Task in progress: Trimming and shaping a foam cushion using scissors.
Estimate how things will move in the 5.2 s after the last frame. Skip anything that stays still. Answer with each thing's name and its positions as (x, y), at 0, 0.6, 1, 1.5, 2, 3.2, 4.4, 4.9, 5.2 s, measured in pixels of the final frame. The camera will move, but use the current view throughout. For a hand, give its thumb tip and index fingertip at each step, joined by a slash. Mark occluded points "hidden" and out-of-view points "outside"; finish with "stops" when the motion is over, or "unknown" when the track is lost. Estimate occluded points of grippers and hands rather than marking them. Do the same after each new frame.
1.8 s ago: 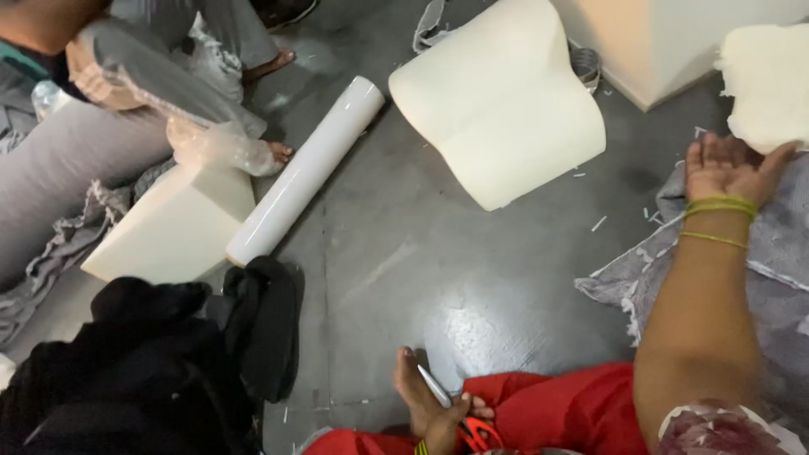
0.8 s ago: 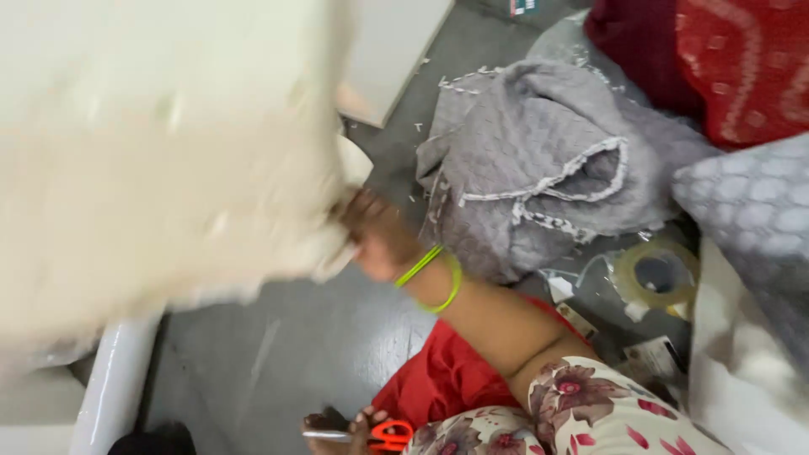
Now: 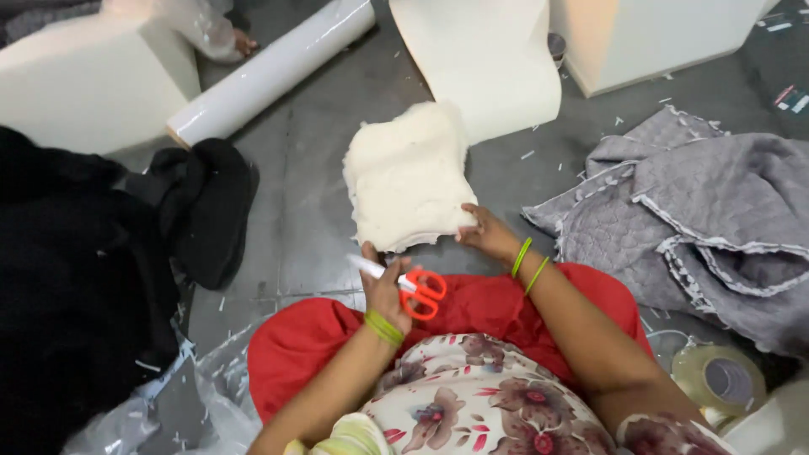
small cream foam cushion with ragged edges: (408, 177) (396, 162) (396, 162) (409, 170) (349, 194) (366, 190) stops
orange-handled scissors: (404, 284) (399, 261) (426, 244) (464, 185) (423, 276) (409, 272) (395, 273) (395, 267) (396, 264)
left hand: (397, 261)/(372, 247) (392, 241)/(411, 241) (409, 244)/(392, 238) (412, 227)/(418, 242) (296, 214)/(304, 203) (425, 322)/(434, 321) (458, 343)/(463, 333) (459, 348)/(462, 338) (459, 348)/(466, 344)
right hand: (461, 236)/(461, 208) (415, 282)/(413, 262) (431, 260)/(424, 252) (458, 211)/(457, 202) (440, 303)/(428, 295) (422, 275)/(419, 285) (410, 281)/(416, 289) (415, 261)/(414, 279) (417, 256)/(403, 272)

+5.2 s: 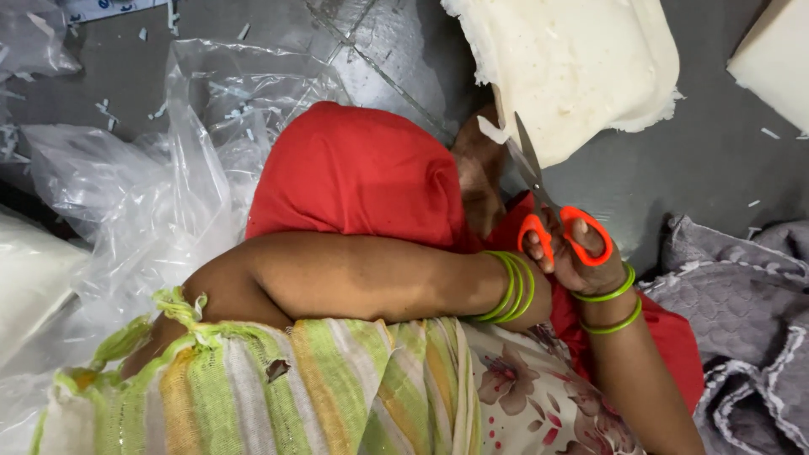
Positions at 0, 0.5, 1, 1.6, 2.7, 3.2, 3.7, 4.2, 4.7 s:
small cream foam cushion with ragged edges: (569, 66) (569, 66) (569, 66) (569, 66) (601, 87) (601, 81) (587, 79) (574, 82) (590, 86)
orange-handled scissors: (546, 198) (527, 185) (530, 224) (587, 233) (586, 204) (583, 198) (572, 191) (587, 198) (611, 195)
left hand: (513, 319)/(513, 316) (515, 324)/(512, 312) (526, 328)/(516, 309) (521, 138)/(519, 145) (550, 125)/(542, 139) (546, 126)/(542, 140) (541, 136)/(538, 149) (535, 114)/(531, 123) (535, 133)/(535, 147)
right hand: (586, 220)/(539, 211) (557, 206)/(524, 216) (546, 253)/(537, 254) (606, 249)/(579, 257) (618, 231)/(577, 243) (608, 221)/(574, 235) (589, 210)/(572, 215) (609, 211)/(580, 235) (640, 205)/(611, 221)

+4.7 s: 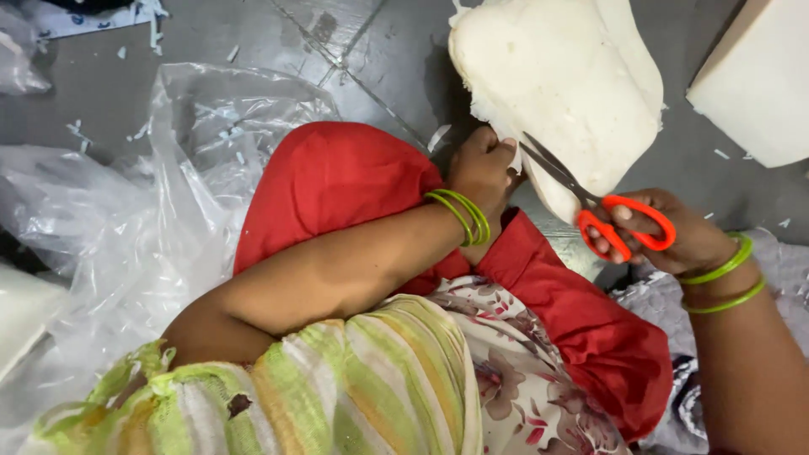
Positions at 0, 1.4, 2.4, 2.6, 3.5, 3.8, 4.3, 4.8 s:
small cream foam cushion with ragged edges: (562, 91) (565, 73) (556, 65) (554, 65) (563, 57) (575, 58) (575, 56) (583, 56)
orange-handled scissors: (589, 200) (579, 154) (567, 138) (561, 127) (554, 118) (558, 115) (562, 114) (567, 121)
left hand: (513, 139)/(513, 153) (515, 142)/(514, 153) (516, 140)/(521, 149) (515, 138)/(518, 152) (524, 128)/(492, 101) (541, 133)/(512, 101) (544, 132)/(524, 99) (553, 131)/(530, 102)
right hand: (617, 209)/(590, 226) (607, 152)/(596, 174) (595, 140)/(577, 151) (605, 126)/(584, 168) (590, 126)/(562, 142) (591, 121)/(573, 136) (602, 114)/(582, 139) (611, 123)/(579, 139)

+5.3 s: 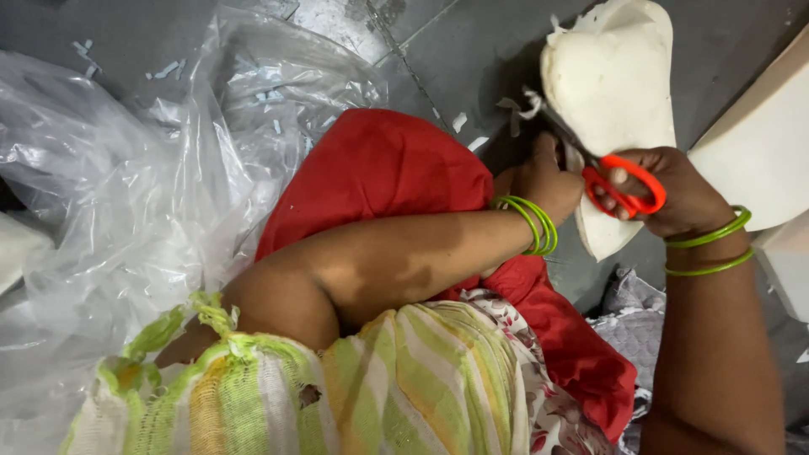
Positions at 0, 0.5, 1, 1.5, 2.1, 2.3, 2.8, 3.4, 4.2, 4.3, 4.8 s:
small cream foam cushion with ragged edges: (612, 107) (618, 108) (620, 114) (622, 116) (616, 111) (616, 109) (593, 110) (596, 114) (606, 119) (605, 123) (610, 131)
orange-handled scissors: (592, 159) (625, 216) (631, 213) (632, 194) (619, 196) (621, 194) (601, 197) (616, 208) (625, 198) (623, 196) (614, 197)
left hand: (577, 162)/(565, 139) (577, 160)/(565, 136) (578, 169)/(572, 139) (583, 169)/(572, 140) (593, 132)/(551, 120) (580, 122)/(559, 126) (544, 134)/(540, 135) (563, 134)/(546, 128) (564, 141)/(559, 143) (563, 143)/(559, 144) (568, 156)/(562, 156)
right hand: (616, 170)/(598, 175) (646, 244)/(622, 236) (665, 236)/(632, 243) (667, 213)/(634, 204) (653, 219)/(615, 214) (656, 215)/(620, 213) (642, 225)/(599, 222) (656, 233)/(613, 233) (665, 223)/(622, 223) (662, 220)/(617, 221) (624, 220)/(614, 222)

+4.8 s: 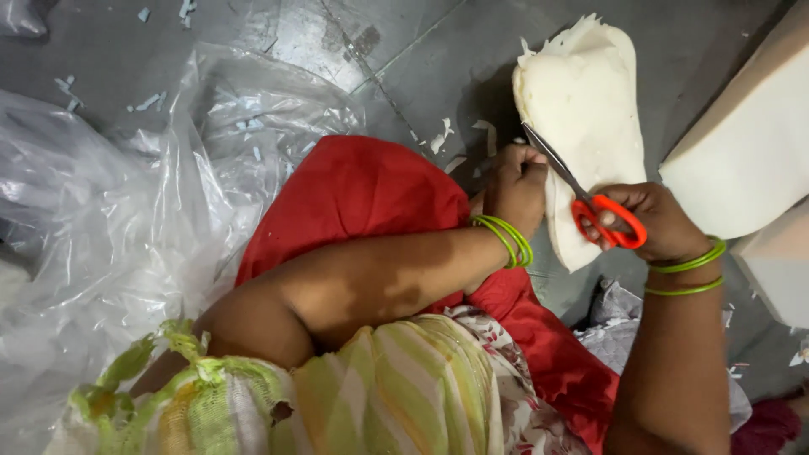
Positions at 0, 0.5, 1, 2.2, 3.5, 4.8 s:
small cream foam cushion with ragged edges: (580, 133) (555, 165) (592, 178) (611, 174) (603, 175) (601, 162)
orange-handled scissors: (584, 196) (571, 341) (533, 342) (600, 349) (576, 312) (580, 287)
left hand: (541, 157)/(536, 157) (493, 108)/(442, 95) (542, 188)/(526, 148) (554, 175)/(535, 161) (558, 166)/(530, 128) (564, 169)/(536, 125)
right hand: (594, 218)/(585, 220) (601, 367)/(567, 357) (538, 368)/(533, 362) (646, 398)/(570, 357) (601, 347)/(569, 338) (600, 315)/(559, 314)

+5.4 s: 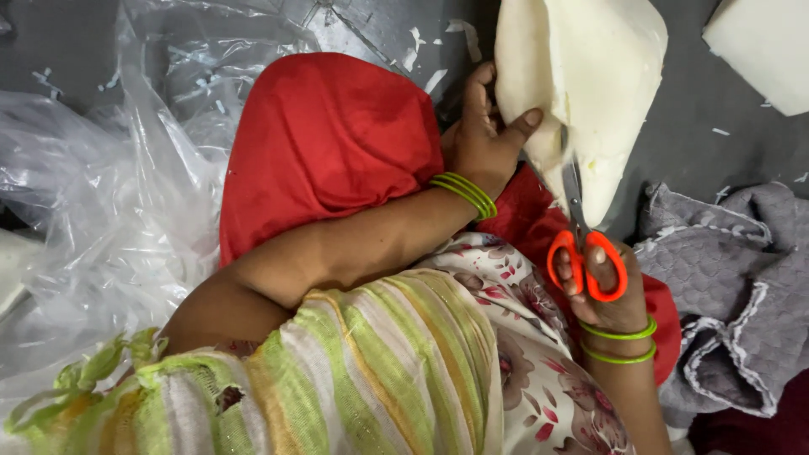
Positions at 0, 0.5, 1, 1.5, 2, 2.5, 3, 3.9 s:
small cream foam cushion with ragged edges: (582, 86) (579, 87) (592, 78) (587, 72) (578, 63) (573, 62) (571, 62) (560, 53)
orange-handled scissors: (579, 225) (574, 223) (579, 224) (613, 204) (629, 197) (629, 193) (661, 173) (635, 169)
left hand: (538, 111)/(504, 64) (560, 131)/(519, 111) (564, 123)/(548, 123) (566, 133)/(539, 137) (562, 136)/(549, 129) (561, 139)/(553, 134) (558, 148)/(549, 140) (544, 152)/(536, 148)
right hand: (602, 248)/(579, 255) (585, 242)/(564, 239) (573, 249)/(571, 253) (646, 228)/(609, 242) (675, 222)/(622, 242) (653, 207)/(637, 234) (718, 186)/(678, 211) (660, 178)/(644, 189)

